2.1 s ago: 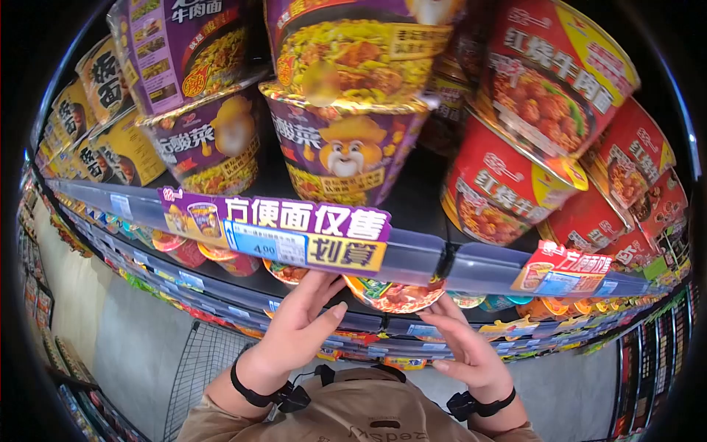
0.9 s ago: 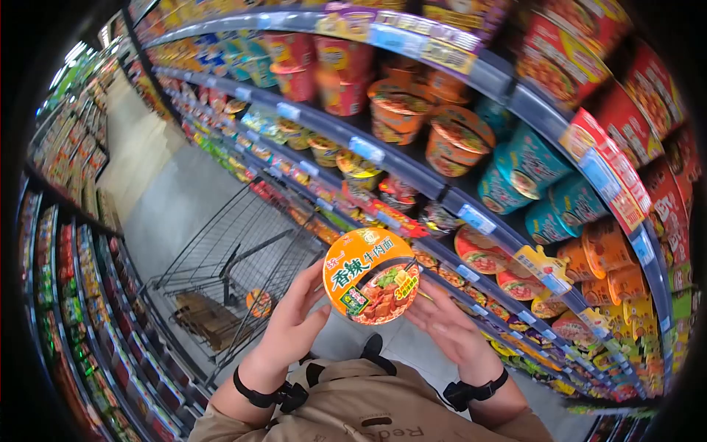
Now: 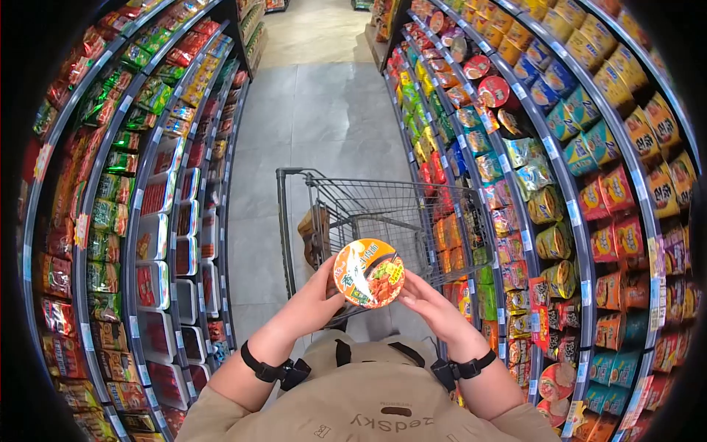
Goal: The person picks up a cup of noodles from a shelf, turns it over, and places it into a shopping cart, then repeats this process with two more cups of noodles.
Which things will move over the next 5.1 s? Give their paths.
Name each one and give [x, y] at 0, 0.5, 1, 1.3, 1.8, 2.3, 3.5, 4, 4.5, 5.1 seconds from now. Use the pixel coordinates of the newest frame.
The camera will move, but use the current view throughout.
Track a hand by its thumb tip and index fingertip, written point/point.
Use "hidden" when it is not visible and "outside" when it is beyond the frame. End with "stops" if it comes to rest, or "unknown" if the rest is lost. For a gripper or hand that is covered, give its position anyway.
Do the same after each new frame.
left hand: [345, 296]/[341, 255] [360, 268]/[356, 261] [369, 276]/[360, 278] [369, 281]/[359, 280] [378, 279]/[375, 279] [340, 268]/[340, 264] [470, 364]/[473, 351] [524, 387]/[530, 380] [617, 361]/[625, 356] [620, 367]/[626, 361]
right hand: [407, 300]/[401, 269] [402, 262]/[394, 258] [391, 266]/[388, 264] [392, 268]/[388, 267] [399, 265]/[397, 265] [447, 282]/[440, 276] outside/[479, 439] outside [595, 420]/[603, 408] [607, 405]/[618, 392]

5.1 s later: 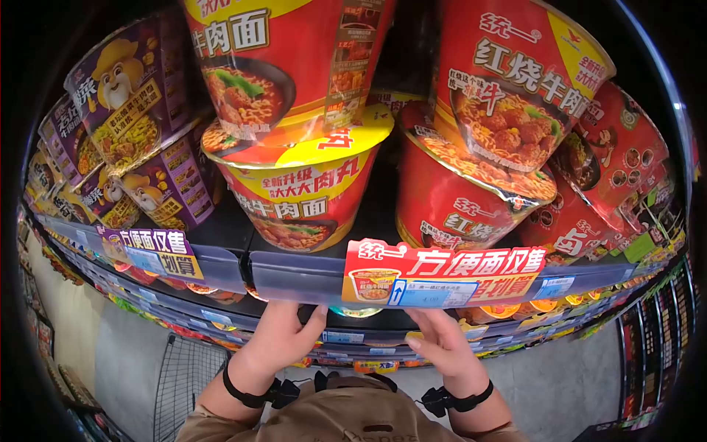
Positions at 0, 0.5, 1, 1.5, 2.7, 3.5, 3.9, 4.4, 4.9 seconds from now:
teal noodle cup: [353, 307] [365, 375] outside outside outside outside stops
left hand: [323, 309]/[323, 282] [332, 412]/[311, 373] outside outside outside outside outside outside outside
right hand: [408, 344]/[401, 300] [437, 433]/[416, 405] outside outside outside outside outside/[205, 439] outside outside

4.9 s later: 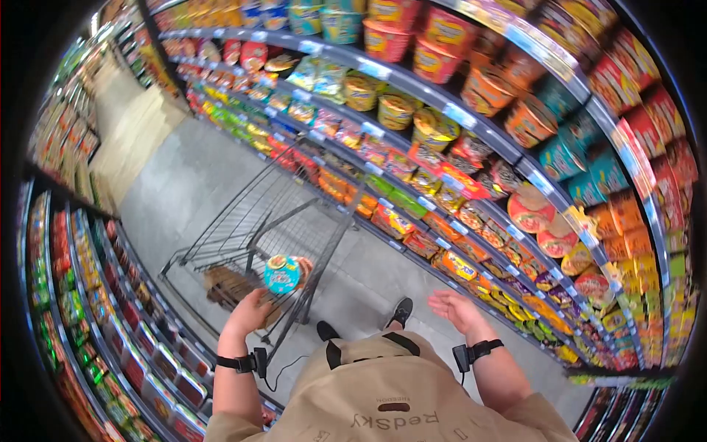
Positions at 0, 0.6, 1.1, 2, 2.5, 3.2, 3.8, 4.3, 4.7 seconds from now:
teal noodle cup: [560, 158] [560, 158] [560, 158] [568, 168] [560, 204] [463, 213] [252, 268] [248, 236] [274, 209]
left hand: [270, 305]/[264, 290] [463, 235]/[459, 217] [537, 190]/[543, 170] [563, 172]/[563, 147] [552, 227]/[558, 190] [444, 260]/[441, 217] [240, 317]/[213, 280] [230, 272]/[222, 249] [260, 228]/[262, 224]
right hand: [444, 297]/[434, 293] [536, 304]/[530, 296] [568, 253]/[564, 238] [588, 206]/[589, 185] [582, 253]/[581, 237] [521, 240]/[496, 213] [303, 274]/[284, 247] [278, 225]/[273, 218] [284, 189]/[286, 194]

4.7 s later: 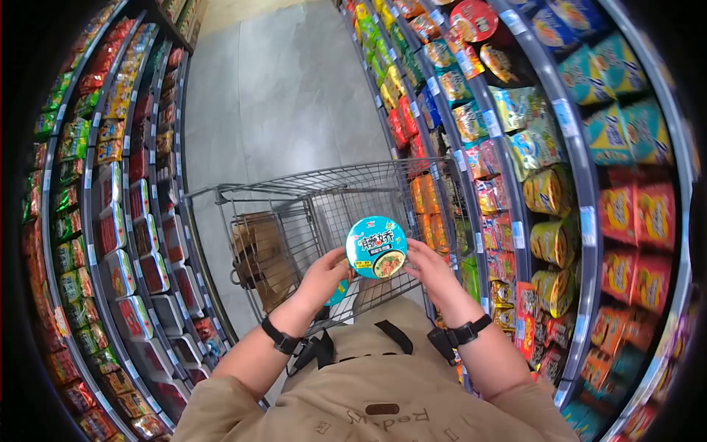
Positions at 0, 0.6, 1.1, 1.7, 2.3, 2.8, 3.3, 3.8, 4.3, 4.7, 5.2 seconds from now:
orange spicy beef noodle cup: [600, 368] [600, 368] [600, 368] [600, 368] [600, 368] [600, 368] [600, 368] [600, 368] [600, 368] [593, 386] [584, 409]
left hand: [349, 264]/[350, 249] [379, 272]/[379, 269] [378, 262]/[379, 263] [313, 256]/[323, 249] [221, 304]/[233, 294] [311, 328]/[324, 316] [511, 369]/[514, 361] [553, 387]/[558, 381] [590, 371]/[600, 356] [589, 378]/[597, 368] [564, 416]/[587, 396]
right hand: [410, 251]/[402, 242] [388, 241]/[387, 242] [379, 247]/[378, 245] [419, 252]/[415, 247] [433, 383]/[430, 376] [460, 402]/[457, 394] [485, 432]/[484, 425] [515, 432]/[515, 424] [576, 409]/[582, 397] [578, 398]/[584, 391] outside/[576, 421]

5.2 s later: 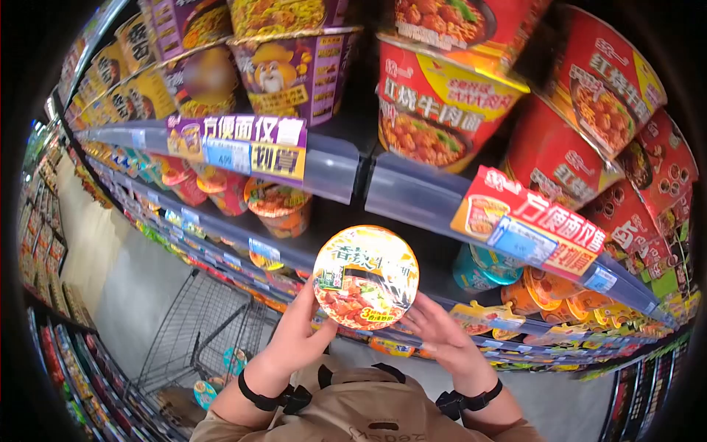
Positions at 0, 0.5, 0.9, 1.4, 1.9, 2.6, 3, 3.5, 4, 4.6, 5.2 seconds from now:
orange spicy beef noodle cup: [366, 277] [321, 358] [254, 383] [155, 404] [153, 388] [220, 358] [227, 359] [220, 360] stops
left hand: [336, 321]/[330, 270] [307, 396]/[288, 353] [245, 422]/[223, 384] [160, 435]/[144, 411] [153, 414]/[147, 395] [211, 367]/[219, 371] [222, 366]/[227, 368] [213, 363]/[214, 365] [179, 397]/[179, 392] [184, 416]/[186, 411] [200, 387]/[204, 381]
right hand: [424, 348]/[413, 289] [385, 405]/[367, 359] [307, 420]/[294, 374] [175, 421]/[168, 392] [161, 392]/[160, 373] [217, 350]/[222, 349] [222, 349]/[225, 348] [218, 347]/[223, 347] [225, 345]/[225, 346] [275, 384]/[277, 381] [349, 391]/[342, 386]

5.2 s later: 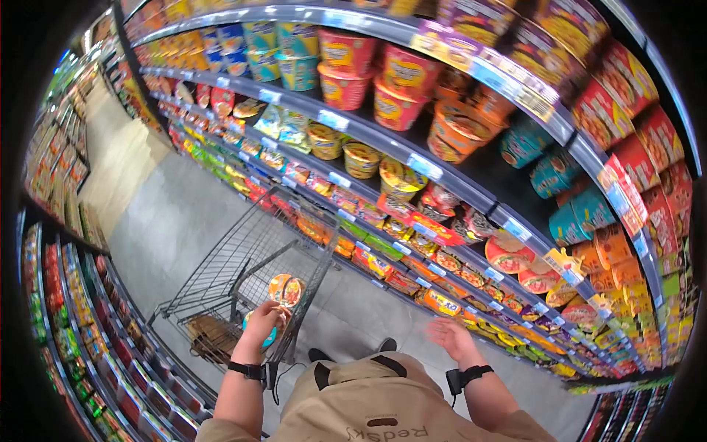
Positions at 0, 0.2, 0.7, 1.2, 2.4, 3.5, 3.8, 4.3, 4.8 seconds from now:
orange spicy beef noodle cup: [458, 131] [458, 131] [458, 131] [458, 131] [487, 146] [383, 299] [258, 342] [204, 347] [261, 284]
left hand: [277, 311]/[281, 305] [320, 293]/[323, 287] [422, 260]/[425, 248] [419, 173]/[424, 150] [457, 173]/[455, 131] [365, 347]/[351, 310] [260, 386]/[236, 354] [207, 380]/[188, 352] [251, 301]/[253, 294]
right hand: [446, 322]/[435, 318] [471, 324]/[462, 319] [528, 309]/[520, 298] [541, 238]/[523, 218] [535, 185]/[511, 157] [453, 314]/[418, 286] [324, 348]/[294, 319] [239, 345]/[229, 325] [276, 270]/[276, 268]

